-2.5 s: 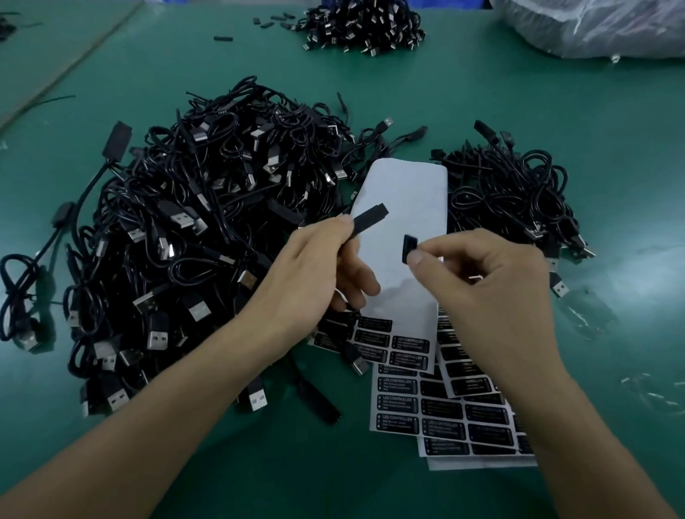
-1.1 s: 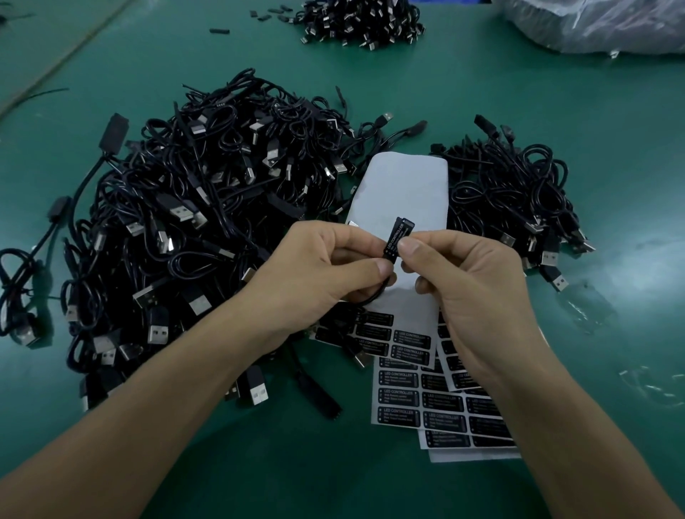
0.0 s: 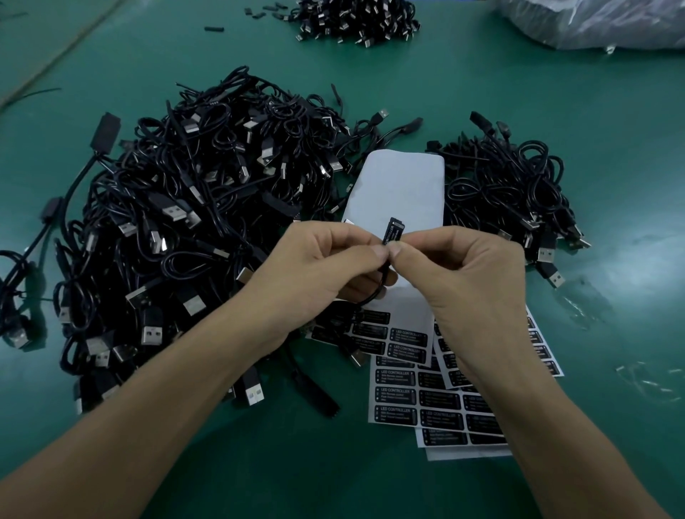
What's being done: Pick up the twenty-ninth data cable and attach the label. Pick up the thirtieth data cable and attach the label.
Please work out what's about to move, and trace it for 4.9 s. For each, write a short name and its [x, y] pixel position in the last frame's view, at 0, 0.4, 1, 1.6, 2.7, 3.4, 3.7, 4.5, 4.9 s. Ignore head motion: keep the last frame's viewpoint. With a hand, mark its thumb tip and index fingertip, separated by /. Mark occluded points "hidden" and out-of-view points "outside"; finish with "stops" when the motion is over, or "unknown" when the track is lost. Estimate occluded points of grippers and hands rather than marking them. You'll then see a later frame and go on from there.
black USB data cable: [353, 305] [355, 306] [360, 312] [330, 271] [515, 170] hidden hidden hidden hidden
black USB data cable: hidden hidden hidden hidden hidden [308, 223] [314, 175] [297, 157] [288, 159]
small black label: [393, 235] [390, 235] [393, 256] [287, 135] hidden hidden hidden hidden hidden
left hand: [378, 255]/[392, 263] [371, 252]/[386, 267] [409, 266]/[383, 285] [306, 140]/[304, 165] [306, 174]/[322, 189] [329, 253]/[317, 247] [323, 187]/[305, 206] [274, 122]/[281, 141] [247, 123]/[247, 149]
right hand: [385, 245]/[390, 246] [389, 248]/[442, 230] [396, 228]/[387, 261] [300, 315]/[320, 281] [529, 151]/[521, 151] [406, 242]/[395, 253] [389, 247]/[384, 250] [358, 283]/[336, 270] [336, 306]/[351, 257]

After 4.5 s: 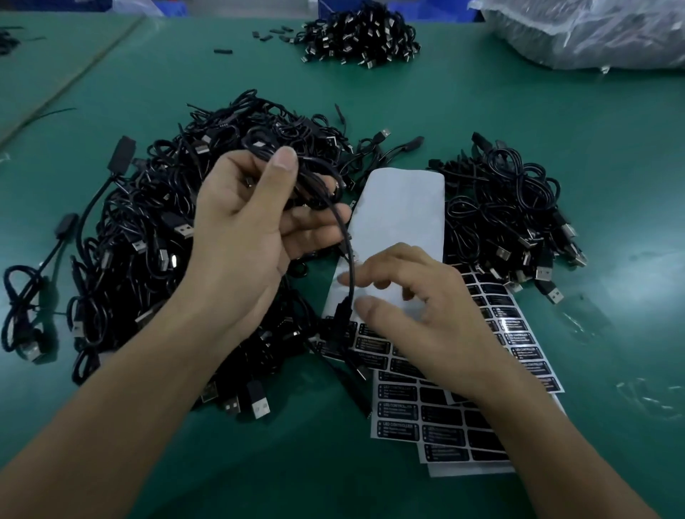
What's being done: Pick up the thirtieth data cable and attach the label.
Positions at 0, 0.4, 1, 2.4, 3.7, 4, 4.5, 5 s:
black USB data cable: [303, 180] [295, 182] [347, 202] [356, 293] [345, 280] [323, 251] [317, 243] [353, 256]
small black label: hidden hidden [375, 332] hidden hidden [374, 305] [375, 293] [407, 247]
left hand: [283, 148]/[288, 165] [257, 148]/[256, 172] [342, 192]/[329, 244] [379, 317]/[361, 306] [368, 321]/[349, 295] [356, 295]/[322, 263] [369, 284]/[320, 252] [349, 242]/[352, 264]
right hand: [361, 300]/[339, 286] [339, 322]/[355, 275] [413, 247]/[414, 228] [405, 323]/[385, 255] [405, 316]/[389, 245] [406, 305]/[411, 271] [377, 297]/[381, 300] [412, 262]/[408, 260]

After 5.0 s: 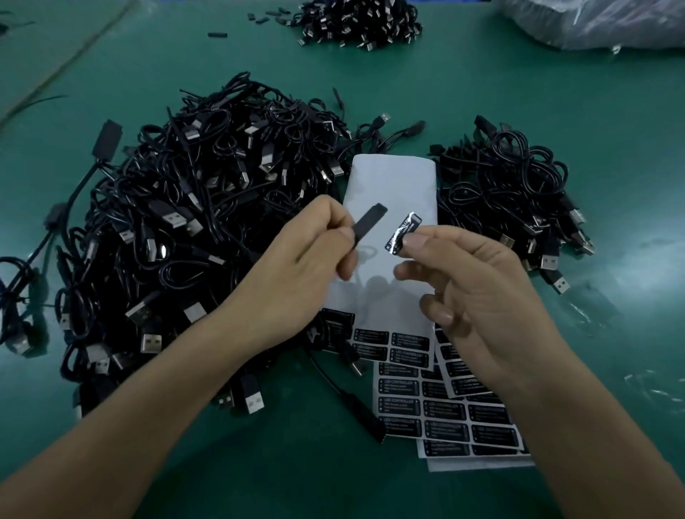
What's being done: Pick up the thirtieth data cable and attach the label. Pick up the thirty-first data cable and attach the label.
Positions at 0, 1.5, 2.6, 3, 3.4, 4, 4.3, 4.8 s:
black USB data cable: [349, 244] [341, 317] [341, 321] [343, 319] [343, 329] [325, 273] [306, 255] [305, 262]
small black label: [404, 232] [390, 242] [393, 243] [399, 241] [393, 260] [332, 163] hidden hidden
left hand: [345, 229]/[348, 252] [386, 275]/[378, 264] [377, 271]/[378, 276] [386, 270]/[379, 276] [401, 275]/[389, 288] [347, 172]/[337, 218] [285, 118]/[310, 163] [266, 138]/[285, 149]
right hand: [410, 249]/[406, 247] [392, 244]/[393, 250] [384, 253]/[392, 265] [381, 251]/[393, 239] [398, 235]/[391, 280] [291, 327]/[291, 311] [305, 278]/[363, 245] [296, 291]/[298, 303]

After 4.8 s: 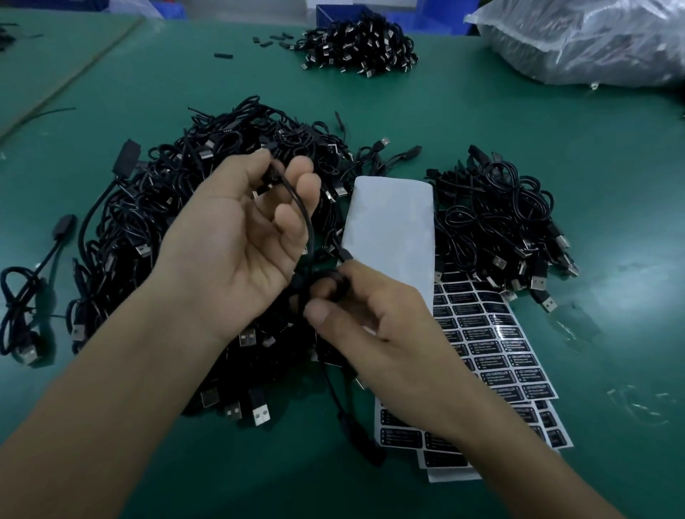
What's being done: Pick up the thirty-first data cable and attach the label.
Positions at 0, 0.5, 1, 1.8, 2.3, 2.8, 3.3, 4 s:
black USB data cable: [318, 278] [544, 138] [512, 177] hidden hidden hidden hidden hidden
black USB data cable: hidden [305, 290] [316, 286] [352, 273] [353, 273] [358, 282] [358, 309] [334, 338]
left hand: [285, 164]/[304, 176] [287, 180]/[297, 187] [331, 288]/[345, 271] [355, 280]/[350, 281] [361, 261]/[356, 281] [373, 286]/[373, 287] [350, 329]/[361, 336] [350, 264]/[343, 296]
right hand: [309, 305]/[311, 317] [536, 137]/[524, 159] [509, 196]/[525, 151] [388, 282]/[380, 265] [394, 268]/[393, 235] [388, 273]/[388, 233] [422, 247]/[424, 237] [428, 253]/[435, 236]

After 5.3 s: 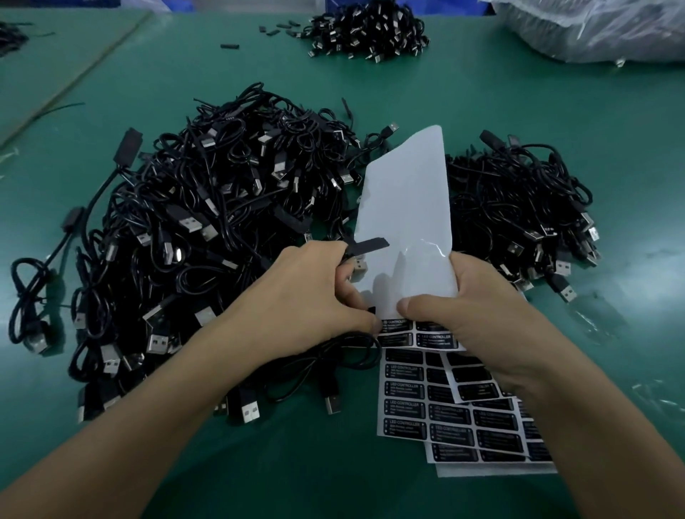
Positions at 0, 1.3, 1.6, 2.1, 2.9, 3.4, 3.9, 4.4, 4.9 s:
black USB data cable: [326, 353] [327, 349] [313, 318] [314, 318] [333, 342] [340, 351] stops
small black label: hidden hidden [374, 276] [371, 273] [408, 237] [405, 242] [402, 249] stops
mostly used white label sheet: [405, 244] [406, 238] [401, 253] [398, 259] stops
left hand: [379, 328]/[339, 291] [359, 305]/[327, 284] [354, 272]/[315, 243] [371, 271]/[318, 240] [372, 252]/[398, 263] [386, 277]/[392, 276] [388, 280]/[390, 278] [383, 274]/[384, 274] [387, 274]/[385, 275]
right hand: [393, 302]/[399, 272] [404, 300]/[395, 265] [399, 312]/[431, 259] [384, 287]/[391, 278] [413, 255]/[402, 248] [401, 254]/[402, 247] [395, 259]/[402, 255] [400, 257]/[406, 249] [407, 252]/[410, 243]

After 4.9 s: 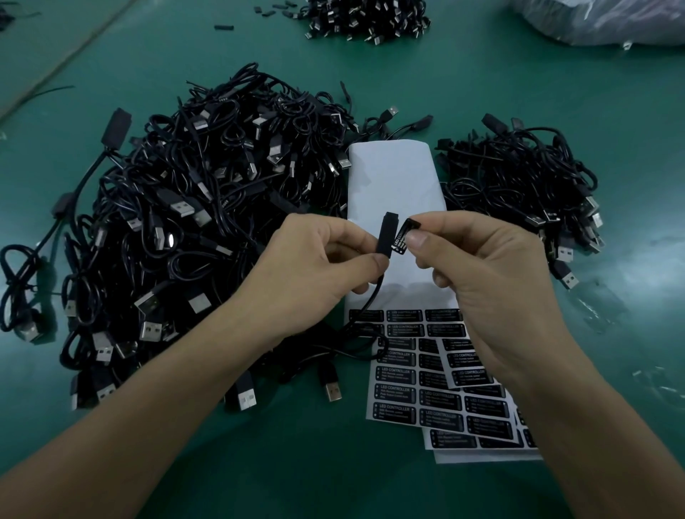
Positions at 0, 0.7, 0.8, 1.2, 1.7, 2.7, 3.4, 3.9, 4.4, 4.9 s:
left hand: [386, 260]/[384, 261] [389, 266]/[387, 266] [389, 267]/[386, 266] [390, 269]/[387, 268] [391, 270]/[386, 269] [388, 270]/[388, 273] [392, 270]/[391, 274] stops
right hand: [407, 236]/[409, 227] [399, 238]/[432, 212] [400, 239]/[433, 214] [398, 241]/[435, 218] [396, 241]/[433, 221] [398, 245]/[433, 226] [395, 242]/[431, 226] [396, 244]/[431, 227] [398, 242]/[437, 225] [400, 240]/[438, 225]

